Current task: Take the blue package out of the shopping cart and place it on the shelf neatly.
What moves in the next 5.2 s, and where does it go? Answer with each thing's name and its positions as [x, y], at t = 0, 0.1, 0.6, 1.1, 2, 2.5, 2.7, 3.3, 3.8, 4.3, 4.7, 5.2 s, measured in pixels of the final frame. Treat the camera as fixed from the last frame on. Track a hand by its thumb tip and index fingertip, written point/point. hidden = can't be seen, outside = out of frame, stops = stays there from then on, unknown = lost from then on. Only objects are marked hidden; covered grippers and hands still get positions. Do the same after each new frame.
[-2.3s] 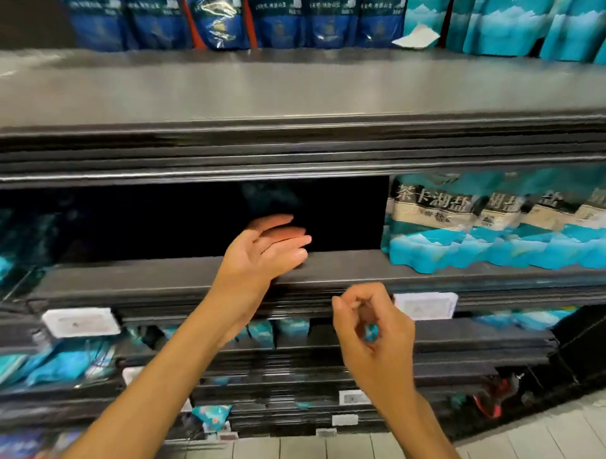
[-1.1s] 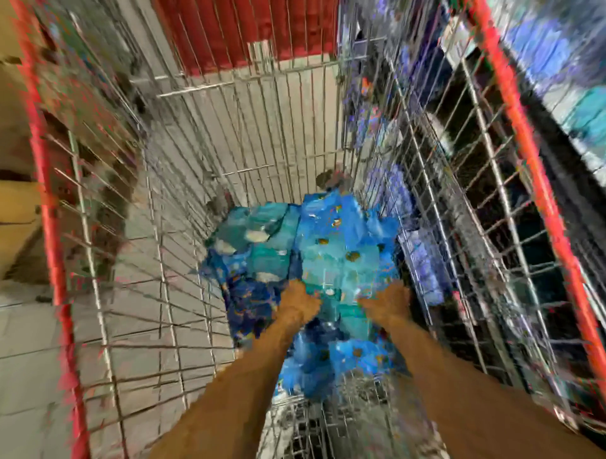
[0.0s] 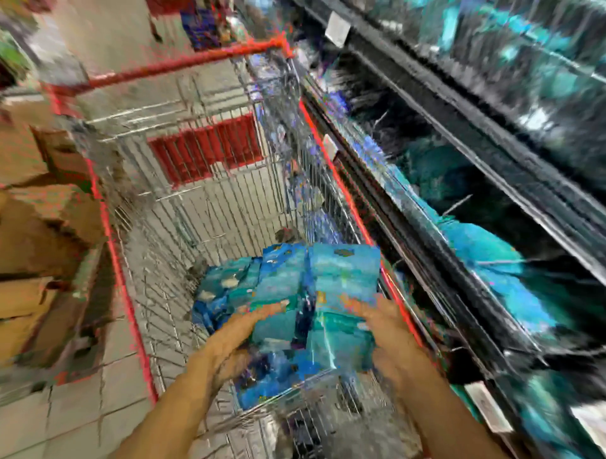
teal salt pouch: [277, 305] [290, 308] hidden hidden hidden hidden hidden hidden hidden hidden hidden hidden
teal salt pouch: [343, 305] [384, 327] hidden hidden hidden hidden hidden hidden hidden hidden hidden hidden
teal salt pouch: [234, 272] [234, 272] [234, 272] [234, 272] [234, 272] [234, 272] [234, 272] [234, 272] [236, 271] [239, 273] [237, 249] outside
teal salt pouch: [244, 287] [244, 287] [244, 287] [244, 287] [244, 287] [244, 287] [244, 287] [244, 287] [248, 280] [254, 296] [292, 277] outside
left hand: [291, 305]/[287, 303] [306, 352]/[307, 324] unknown
right hand: [338, 301]/[337, 292] [382, 329]/[375, 309] unknown

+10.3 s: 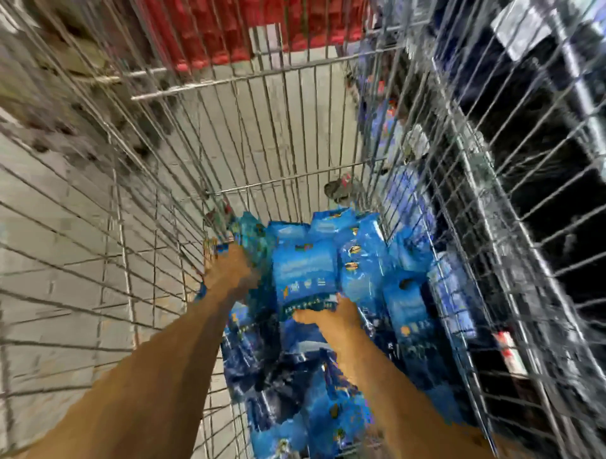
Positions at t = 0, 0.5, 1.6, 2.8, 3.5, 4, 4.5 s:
teal salt pouch: [252, 254] outside hidden hidden hidden hidden hidden
left hand: [260, 273]/[251, 273] outside/[376, 455] unknown

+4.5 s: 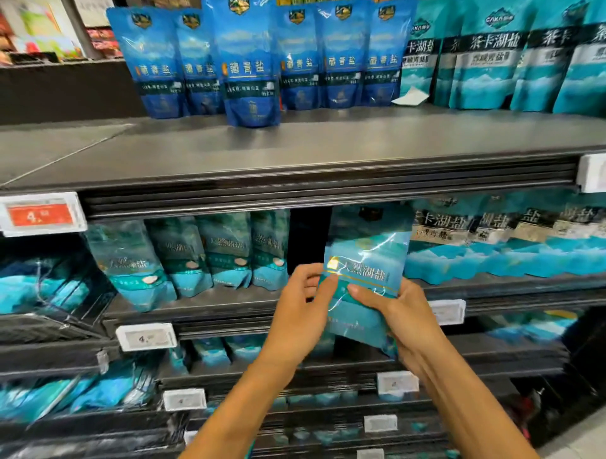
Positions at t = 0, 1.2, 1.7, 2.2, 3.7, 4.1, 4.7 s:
teal salt pouch: [365, 274] [291, 247] hidden hidden hidden hidden hidden
blue salt pouch: hidden hidden outside outside outside outside [105, 57]
blue salt pouch: hidden hidden outside outside outside [161, 175] [163, 62]
left hand: [333, 277]/[335, 274] outside outside outside outside [39, 184]/[10, 147] [127, 71]/[127, 61]
right hand: [348, 293]/[350, 275] [294, 359]/[304, 345] outside outside outside [174, 238]/[171, 177] [163, 80]/[173, 68]

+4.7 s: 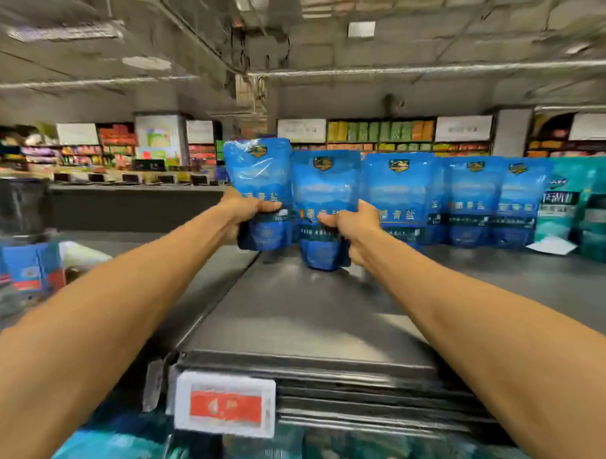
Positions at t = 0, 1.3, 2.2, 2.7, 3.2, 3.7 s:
blue salt pouch: [399, 199] [399, 199] [395, 210] [378, 204] stops
blue salt pouch: [260, 194] [283, 201] [285, 200] [286, 199] [287, 199] [302, 191]
blue salt pouch: [325, 208] [330, 201] [332, 196] stops
left hand: [282, 209]/[281, 200] [294, 229]/[286, 223] [279, 225]/[265, 224] [280, 229]/[263, 227] [279, 227]/[263, 222] [275, 228]/[256, 221]
right hand: [315, 220]/[328, 211] [323, 228]/[334, 221] [378, 249]/[397, 245] [364, 232]/[391, 235] [364, 236]/[388, 236] [362, 238]/[389, 233]

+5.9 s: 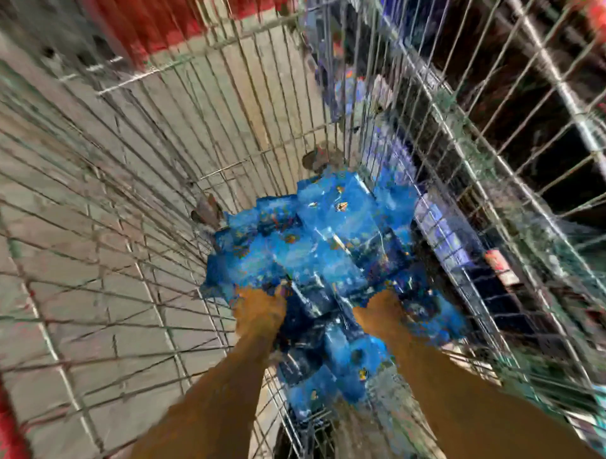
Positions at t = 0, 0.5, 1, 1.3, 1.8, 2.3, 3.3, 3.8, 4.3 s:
blue salt pouch: [254, 274] [255, 272] [337, 266] hidden hidden hidden hidden hidden hidden
blue salt pouch: [346, 282] [347, 296] [572, 394] hidden hidden hidden hidden hidden hidden
left hand: [278, 287]/[255, 294] [284, 284]/[274, 289] [382, 300]/[359, 271] unknown
right hand: [351, 304]/[371, 305] [333, 319]/[350, 313] [576, 456]/[558, 369] unknown

